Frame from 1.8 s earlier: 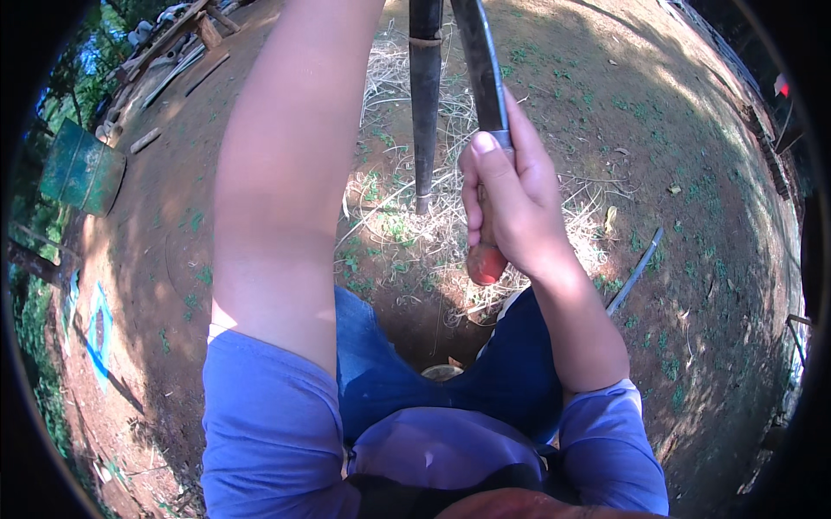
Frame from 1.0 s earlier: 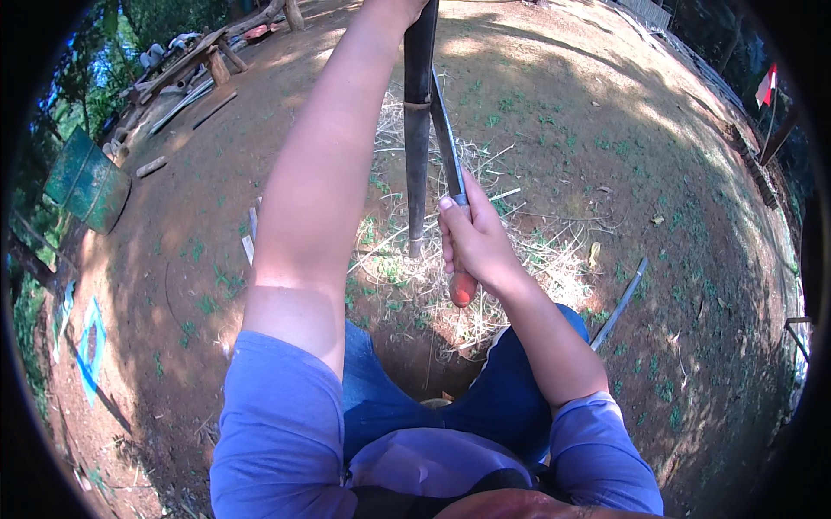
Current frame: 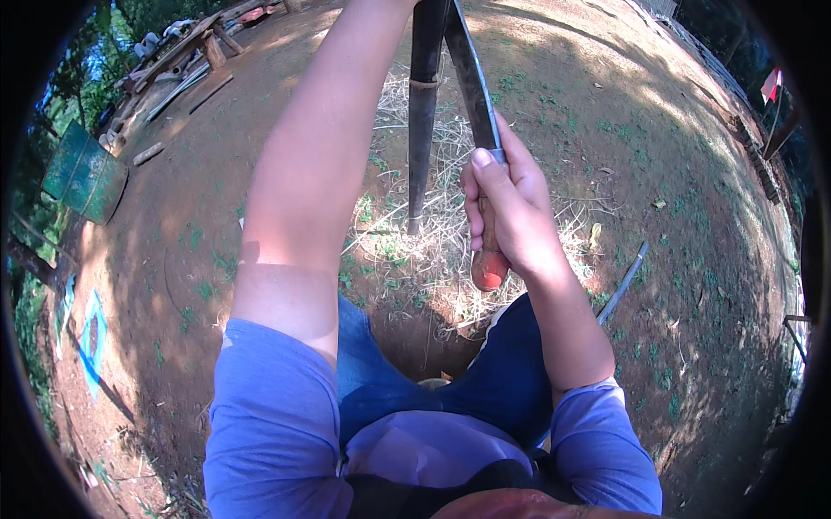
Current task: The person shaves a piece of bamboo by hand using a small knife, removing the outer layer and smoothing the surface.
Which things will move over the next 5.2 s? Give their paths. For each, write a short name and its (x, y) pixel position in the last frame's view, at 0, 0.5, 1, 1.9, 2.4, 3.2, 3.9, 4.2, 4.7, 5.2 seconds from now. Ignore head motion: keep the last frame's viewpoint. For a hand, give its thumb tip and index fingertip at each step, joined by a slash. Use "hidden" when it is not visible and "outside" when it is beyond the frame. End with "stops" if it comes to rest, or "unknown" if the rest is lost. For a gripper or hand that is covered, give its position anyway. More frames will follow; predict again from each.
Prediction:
knife with reddish wooden handle: (488, 145) (455, 179) (429, 165) (433, 179) (429, 167) (403, 159) (410, 156) (404, 163) (407, 196) (412, 203)
long bamboo strip with dark skin and pale inside: (423, 84) (406, 84) (377, 79) (387, 97) (382, 99) (357, 117) (362, 124) (362, 115) (358, 100) (356, 96)
left hand: outside outside (336, 17)/(337, 12) (374, 63)/(373, 60) (366, 54)/(368, 52) (325, 60)/(331, 48) (336, 63)/(341, 52) (339, 65)/(341, 54) (332, 66)/(335, 55) (343, 62)/(346, 52)
right hand: (476, 154)/(480, 113) (440, 185)/(435, 162) (420, 182)/(431, 130) (424, 187)/(426, 143) (427, 166)/(426, 129) (401, 166)/(404, 124) (391, 162)/(395, 118) (403, 169)/(404, 133) (400, 213)/(405, 178) (398, 215)/(415, 184)

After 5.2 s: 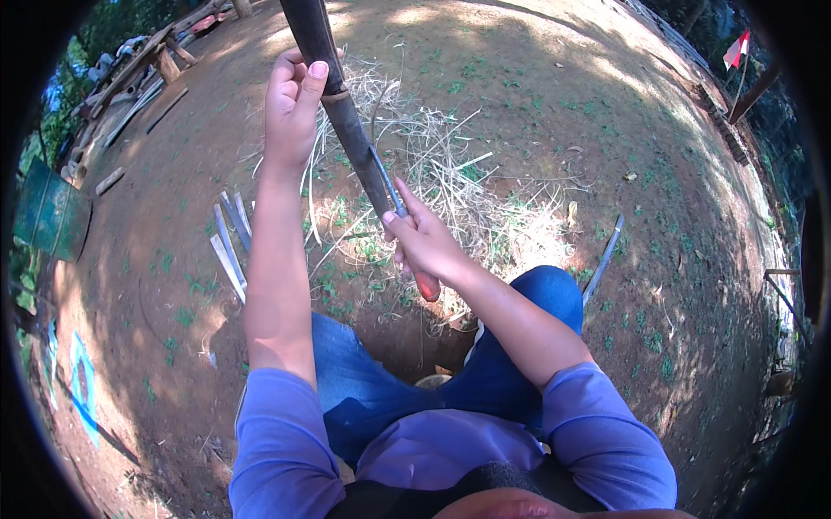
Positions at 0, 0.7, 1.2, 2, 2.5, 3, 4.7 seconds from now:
knife with reddish wooden handle: (399, 205) (398, 206) (395, 194) (403, 200) (398, 205) (408, 225) (401, 220)
long bamboo strip with dark skin and pale inside: (336, 97) (328, 99) (328, 95) (360, 151) (353, 161) (359, 162) (336, 180)
left hand: (321, 60)/(323, 49) (306, 63)/(317, 54) (302, 57)/(309, 43) (312, 47)/(319, 38) (307, 55)/(309, 42) (313, 46)/(317, 39) (236, 71)/(256, 57)
right hand: (387, 220)/(399, 185) (392, 224)/(394, 193) (395, 211)/(394, 179) (399, 210)/(396, 180) (400, 216)/(393, 201) (406, 234)/(409, 217) (401, 231)/(399, 223)

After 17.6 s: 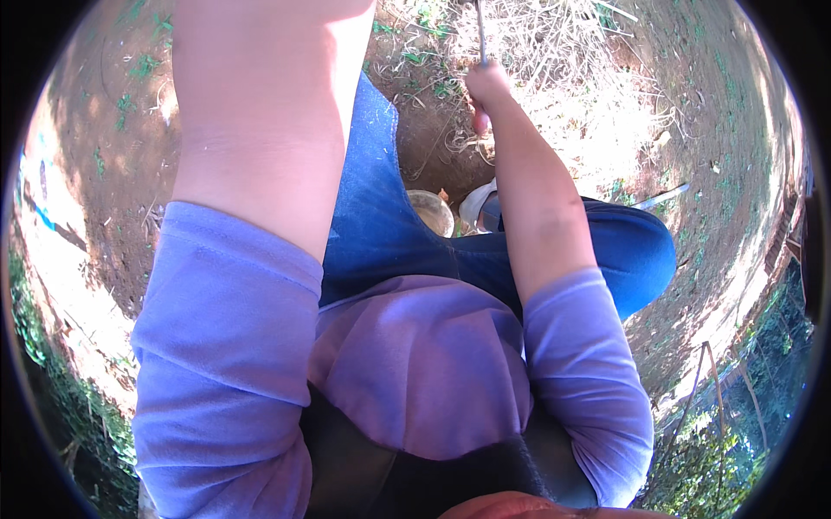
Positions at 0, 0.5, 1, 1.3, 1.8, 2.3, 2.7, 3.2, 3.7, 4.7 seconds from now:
knife with reddish wooden handle: (483, 54) (475, 53) (547, 20) (603, 39) (529, 102) (523, 85) (501, 94) (478, 142) (484, 130) (500, 96)
long bamboo strip with dark skin and pale inside: hidden hidden outside hidden (380, 78) outside outside (541, 149) (482, 69) outside
right hand: (472, 72)/(477, 67) (459, 71)/(462, 63) (535, 36)/(544, 23) (590, 55)/(576, 25) (521, 116)/(515, 118) (503, 78)/(486, 89) (485, 112)/(477, 81) (475, 157)/(475, 155) (477, 148)/(473, 151) (502, 118)/(494, 114)

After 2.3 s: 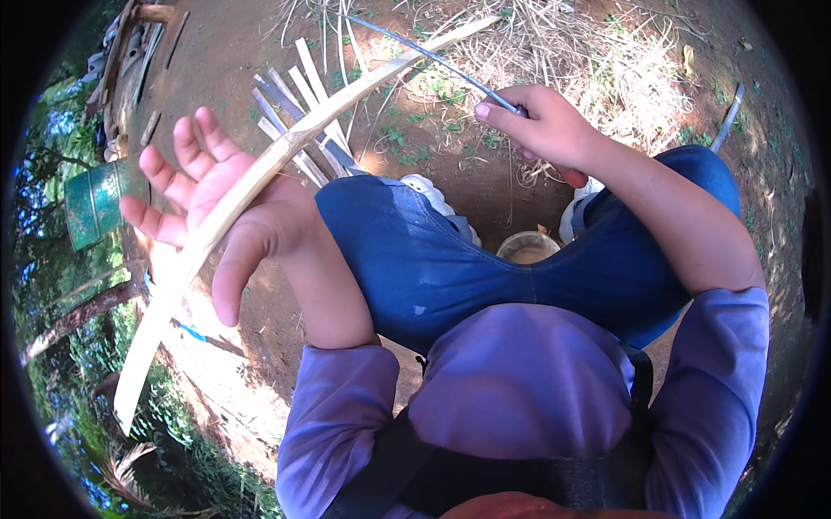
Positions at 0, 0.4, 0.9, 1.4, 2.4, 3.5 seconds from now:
knife with reddish wooden handle: (504, 104) (491, 121) (492, 167) (489, 156) (489, 124) (496, 147)
long bamboo strip with dark skin and pale inside: (286, 147) (290, 138) (368, 164) (344, 150) (320, 129) (291, 213)
left hand: (235, 339)/(128, 191) (140, 375)/(140, 280) (230, 327)/(260, 341) (192, 295)/(217, 317) (153, 251)/(201, 298) (122, 423)/(151, 432)
right hand: (475, 111)/(489, 122) (484, 142)/(472, 122) (495, 179)/(497, 178) (489, 172)/(493, 176) (498, 140)/(498, 139) (497, 170)/(499, 173)

